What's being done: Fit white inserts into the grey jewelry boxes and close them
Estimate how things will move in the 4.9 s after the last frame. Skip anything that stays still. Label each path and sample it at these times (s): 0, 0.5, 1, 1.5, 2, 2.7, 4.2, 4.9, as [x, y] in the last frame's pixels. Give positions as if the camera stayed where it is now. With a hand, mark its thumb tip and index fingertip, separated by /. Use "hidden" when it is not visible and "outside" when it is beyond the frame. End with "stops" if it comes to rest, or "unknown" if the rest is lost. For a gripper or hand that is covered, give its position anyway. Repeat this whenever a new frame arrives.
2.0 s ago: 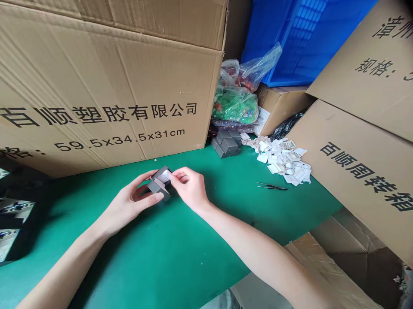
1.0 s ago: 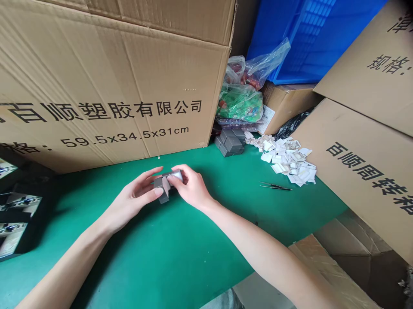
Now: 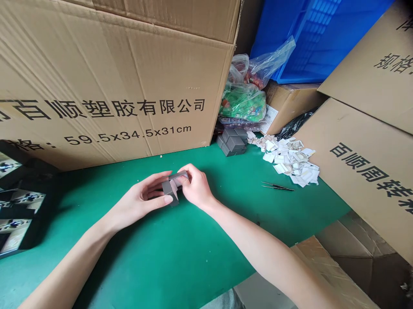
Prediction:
grey hinged jewelry box: [174, 186] [171, 182] [173, 183] [163, 176] [165, 182] [167, 184] [258, 142] [242, 140]
white box insert: [179, 178] [177, 174] [179, 176] [171, 173] [173, 179] [168, 184] hidden hidden
left hand: [172, 197]/[172, 174] [165, 186]/[168, 170] [168, 190]/[169, 173] [149, 169]/[161, 165] [151, 179]/[161, 169] [166, 191]/[166, 172] [162, 186]/[165, 178] [163, 186]/[169, 181]
right hand: [180, 177]/[178, 176] [173, 178]/[174, 165] [176, 177]/[174, 169] [180, 167]/[173, 163] [179, 179]/[174, 167] [174, 190]/[170, 171] [256, 146]/[264, 139] [239, 147]/[246, 137]

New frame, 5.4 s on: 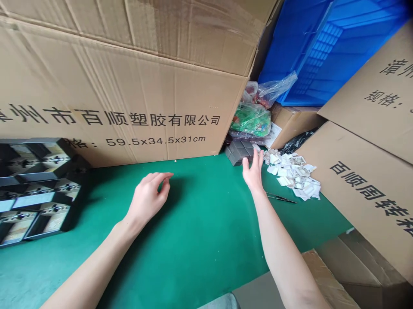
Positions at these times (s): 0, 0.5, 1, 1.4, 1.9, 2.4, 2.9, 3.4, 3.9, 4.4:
grey hinged jewelry box: [52, 215] [52, 215] [50, 223] [62, 225] [170, 175] [186, 175] [178, 183] [179, 186] [171, 179] [178, 174]
left hand: [168, 181]/[173, 177] [158, 181]/[159, 174] [156, 181]/[157, 174] [158, 183]/[159, 176] [167, 190]/[162, 195] [165, 176]/[165, 174] [175, 183]/[173, 177] [175, 183]/[172, 181] [171, 177]/[167, 179] [170, 181]/[169, 174]
right hand: [245, 158]/[254, 149] [230, 168]/[227, 160] [44, 256]/[40, 253] [54, 255]/[47, 257] [166, 200]/[156, 195] [188, 189]/[180, 188] [182, 196]/[176, 194] [194, 181]/[189, 182] [182, 194]/[185, 198] [188, 180]/[190, 186]

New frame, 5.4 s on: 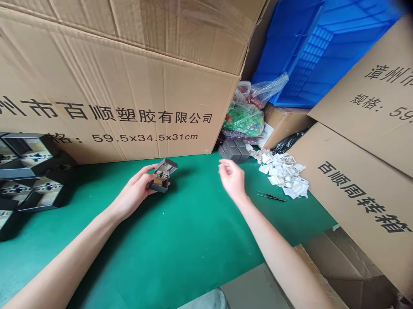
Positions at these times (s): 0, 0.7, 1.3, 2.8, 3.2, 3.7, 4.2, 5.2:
grey hinged jewelry box: [163, 175] [164, 176] [163, 174] [159, 175] [160, 176] [158, 176] [172, 179] [172, 179]
white box insert: hidden [263, 171] [178, 188] [172, 201] [172, 189] [174, 183] [169, 183] [168, 183]
left hand: [157, 174]/[162, 165] [157, 173]/[162, 165] [156, 173]/[161, 165] [153, 173]/[161, 166] [153, 173]/[164, 166] [155, 176]/[165, 166] [170, 192]/[172, 166] [175, 188]/[175, 167]
right hand: [223, 166]/[221, 162] [266, 175]/[262, 169] [179, 182]/[180, 177] [172, 196]/[172, 197] [177, 186]/[173, 184] [184, 182]/[178, 176] [180, 186]/[174, 182] [179, 188]/[174, 184]

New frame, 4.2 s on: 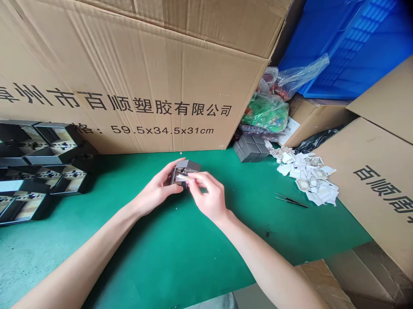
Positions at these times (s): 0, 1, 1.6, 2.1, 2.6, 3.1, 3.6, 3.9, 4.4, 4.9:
left hand: [183, 187]/[186, 160] [189, 184]/[189, 160] [188, 179]/[190, 162] [189, 178]/[189, 163] [188, 178]/[190, 163] [189, 178]/[191, 165] [188, 178]/[190, 167] [189, 180]/[191, 170] [186, 177]/[188, 169] [188, 178]/[187, 172]

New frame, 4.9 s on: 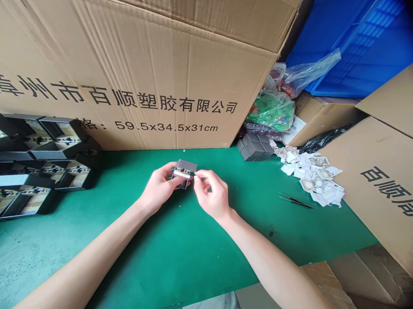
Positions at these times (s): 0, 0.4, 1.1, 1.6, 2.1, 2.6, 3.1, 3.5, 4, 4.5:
grey hinged jewelry box: [184, 173] [180, 173] [188, 178] [192, 180] stops
white box insert: [181, 175] [179, 175] [185, 179] [188, 179] [188, 178] [188, 179] [192, 182] [191, 181] stops
left hand: [191, 176]/[190, 169] [186, 174]/[188, 167] [190, 181]/[191, 166] [194, 181]/[195, 168] [192, 181]/[195, 168] [192, 180]/[195, 169] [191, 185]/[197, 168] [194, 185]/[199, 173] [194, 181]/[196, 170] [194, 181]/[195, 172]
right hand: [198, 180]/[196, 175] [199, 179]/[197, 172] [187, 184]/[193, 165] [189, 181]/[190, 170] [190, 178]/[190, 172] [192, 178]/[190, 172] [186, 184]/[193, 173] [189, 183]/[195, 176] [191, 178]/[193, 173] [194, 176]/[194, 175]

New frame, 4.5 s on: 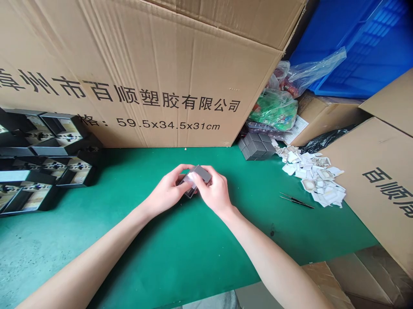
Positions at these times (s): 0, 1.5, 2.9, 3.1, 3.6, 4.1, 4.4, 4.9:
left hand: [196, 180]/[197, 171] [186, 179]/[190, 170] stops
right hand: [196, 175]/[196, 173] [201, 178]/[198, 162] [201, 178]/[195, 167] [201, 177]/[196, 165] [201, 179]/[195, 162] [202, 180]/[198, 159] [201, 178]/[197, 162] [200, 178]/[196, 164]

